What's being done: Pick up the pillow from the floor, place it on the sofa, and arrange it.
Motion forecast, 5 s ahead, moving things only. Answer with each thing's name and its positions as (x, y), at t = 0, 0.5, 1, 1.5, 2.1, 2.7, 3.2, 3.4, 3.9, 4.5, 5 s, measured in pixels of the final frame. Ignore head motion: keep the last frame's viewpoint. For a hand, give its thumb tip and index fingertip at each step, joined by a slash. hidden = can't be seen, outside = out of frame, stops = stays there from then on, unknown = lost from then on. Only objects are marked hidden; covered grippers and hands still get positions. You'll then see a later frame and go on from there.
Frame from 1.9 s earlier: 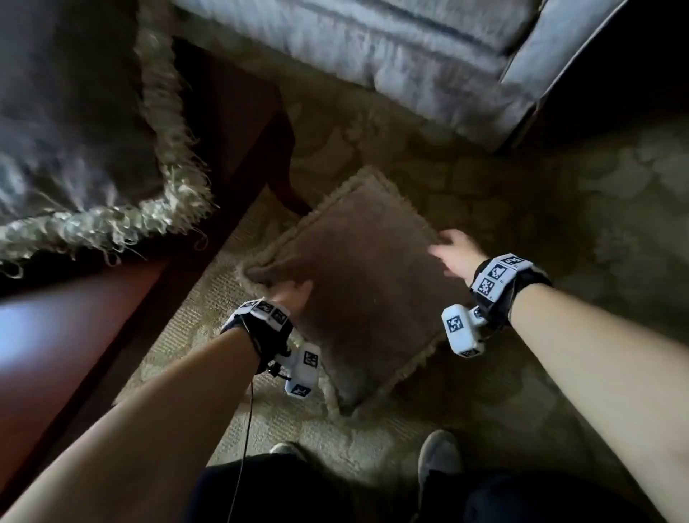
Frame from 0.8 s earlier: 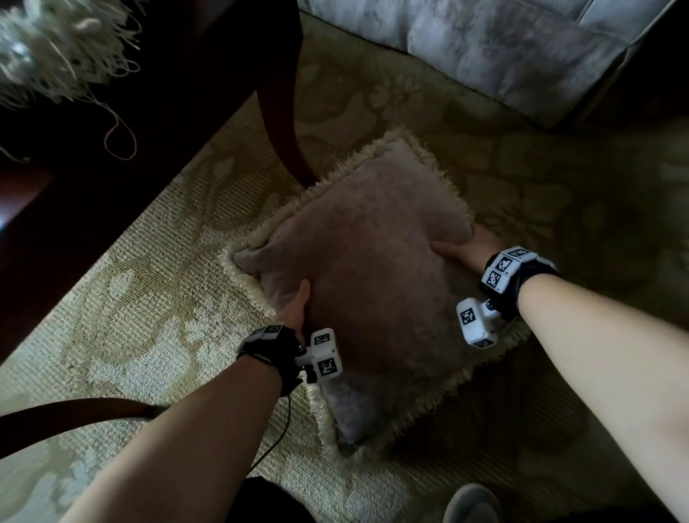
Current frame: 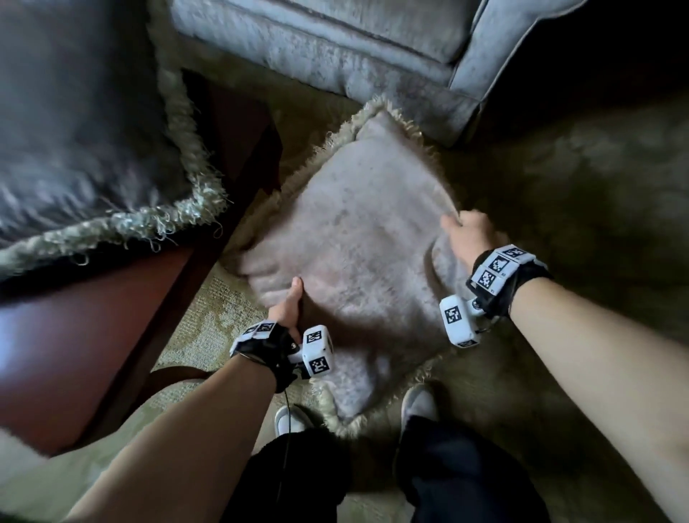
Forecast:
taupe velvet fringed pillow: (350, 264) outside hidden hidden hidden hidden outside outside outside outside outside
left hand: (301, 281)/(303, 309) (339, 16)/(344, 148) unknown

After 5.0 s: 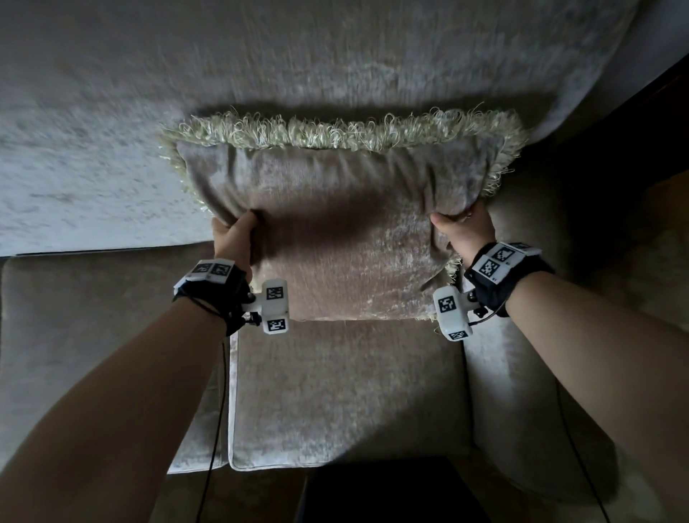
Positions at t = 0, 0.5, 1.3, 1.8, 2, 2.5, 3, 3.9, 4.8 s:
taupe velvet fringed pillow: (344, 221) (345, 219) (344, 212) (343, 218) (345, 211) (342, 210) (339, 198) (337, 199) (343, 208)
left hand: (257, 213)/(243, 214) (238, 224)/(188, 186) (300, 207)/(282, 158) (257, 204)/(218, 167) (312, 269)/(294, 228) (275, 280)/(260, 244) (302, 330)/(318, 315) (286, 309)/(257, 296) (273, 314)/(253, 304)
right hand: (430, 212)/(455, 196) (430, 222)/(457, 185) (379, 210)/(381, 163) (428, 210)/(453, 167) (373, 283)/(371, 245) (426, 284)/(418, 245) (373, 333)/(364, 312) (428, 303)/(430, 296) (419, 299)/(431, 282)

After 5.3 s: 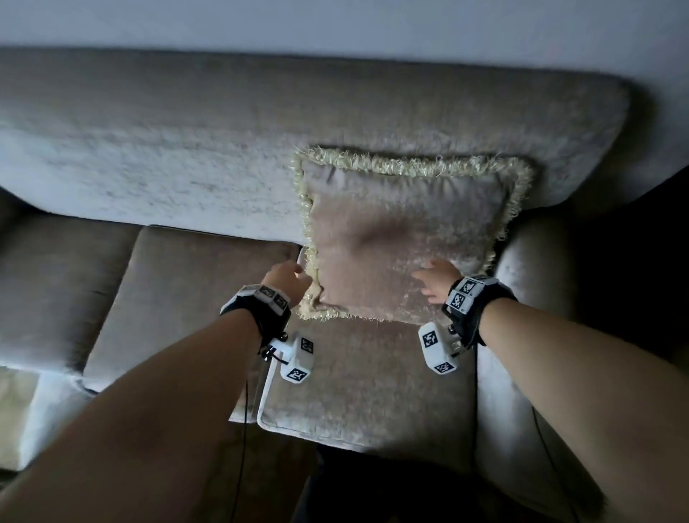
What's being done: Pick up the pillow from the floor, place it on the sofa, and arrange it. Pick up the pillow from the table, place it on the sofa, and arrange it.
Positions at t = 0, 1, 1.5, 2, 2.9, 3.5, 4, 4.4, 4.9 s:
left hand: (308, 276)/(302, 274) outside outside outside outside outside outside outside outside
right hand: (411, 275)/(418, 264) outside outside outside outside outside outside unknown

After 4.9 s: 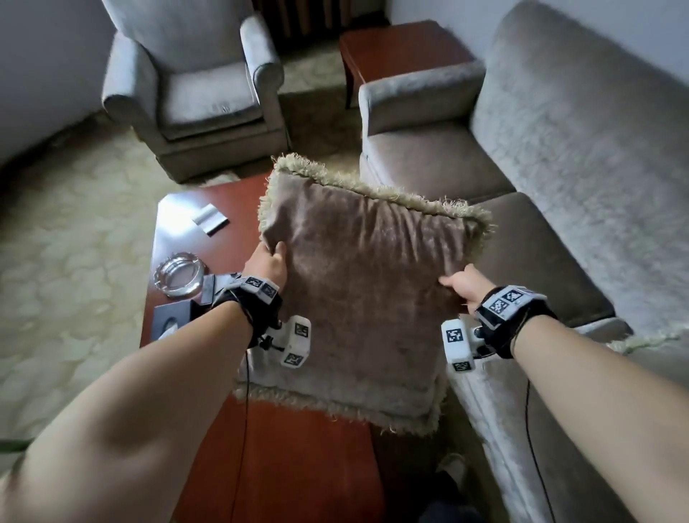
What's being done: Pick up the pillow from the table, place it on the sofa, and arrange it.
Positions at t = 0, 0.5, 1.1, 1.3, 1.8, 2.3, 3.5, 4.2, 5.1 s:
taupe velvet fringed pillow: (361, 297) (457, 261) (555, 229) (579, 196) (579, 150) (609, 177) (607, 202) (610, 202) (617, 196)
left hand: (281, 242)/(275, 245) (390, 198)/(379, 206) (516, 146)/(492, 156) (540, 107)/(519, 120) (545, 71)/(534, 84) (557, 119)/(551, 126) (559, 161)/(551, 169) (570, 162)/(562, 165) (612, 163)/(628, 145)
right hand: (436, 278)/(449, 275) (556, 217)/(564, 225) (680, 226)/(688, 231) outside (686, 164)/(686, 176) (680, 200)/(677, 204) (668, 230)/(666, 233) (668, 235)/(679, 242) (651, 202)/(679, 197)

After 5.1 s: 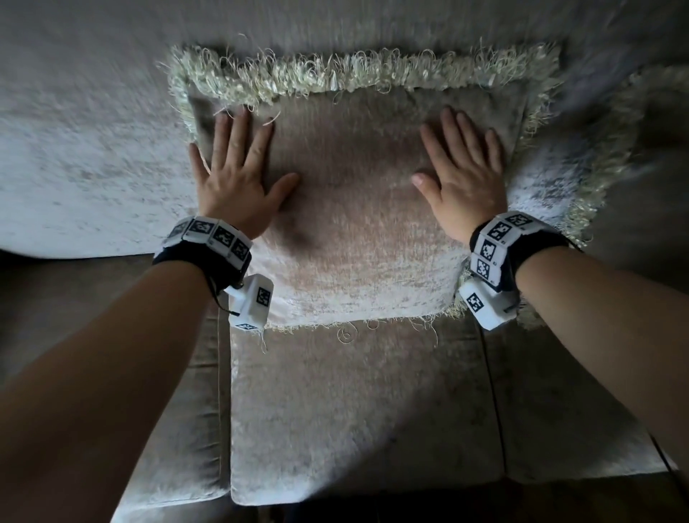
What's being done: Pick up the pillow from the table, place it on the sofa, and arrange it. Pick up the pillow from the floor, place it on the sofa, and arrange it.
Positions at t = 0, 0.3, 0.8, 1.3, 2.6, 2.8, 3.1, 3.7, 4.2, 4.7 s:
taupe velvet fringed pillow: (361, 194) (362, 194) (351, 182) (353, 184) (353, 189) (353, 187) (357, 184) (249, 324) stops
left hand: (294, 173)/(264, 120) (256, 166)/(214, 124) (330, 252)/(310, 209) (260, 321)/(259, 322) (270, 311)/(274, 313) (263, 315)/(265, 313) (276, 327)/(275, 333) (143, 454)/(154, 459) outside outside
right hand: (417, 173)/(427, 125) (464, 163)/(482, 121) (391, 267)/(381, 225) (415, 304)/(411, 306) (449, 292)/(443, 295) (452, 292)/(445, 297) (433, 304)/(424, 316) (268, 367)/(270, 359) outside outside

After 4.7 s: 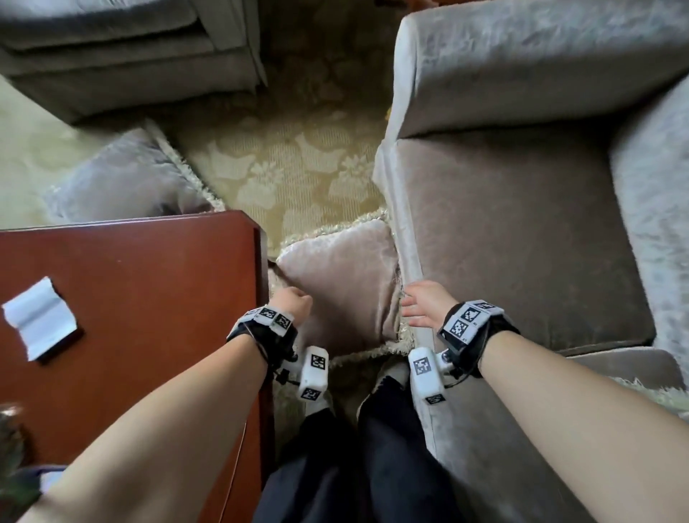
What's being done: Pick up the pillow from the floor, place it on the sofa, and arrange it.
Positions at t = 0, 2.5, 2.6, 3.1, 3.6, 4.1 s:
taupe velvet fringed pillow: (339, 286) (331, 284) (331, 281) (347, 241) (472, 88) outside
left hand: (307, 300)/(309, 303) (296, 310)/(286, 308) (295, 314)/(287, 313) (305, 302)/(299, 300) (340, 155)/(336, 170) outside
right hand: (403, 289)/(403, 289) (372, 280)/(372, 279) (370, 280)/(373, 279) (387, 226)/(388, 223) outside unknown

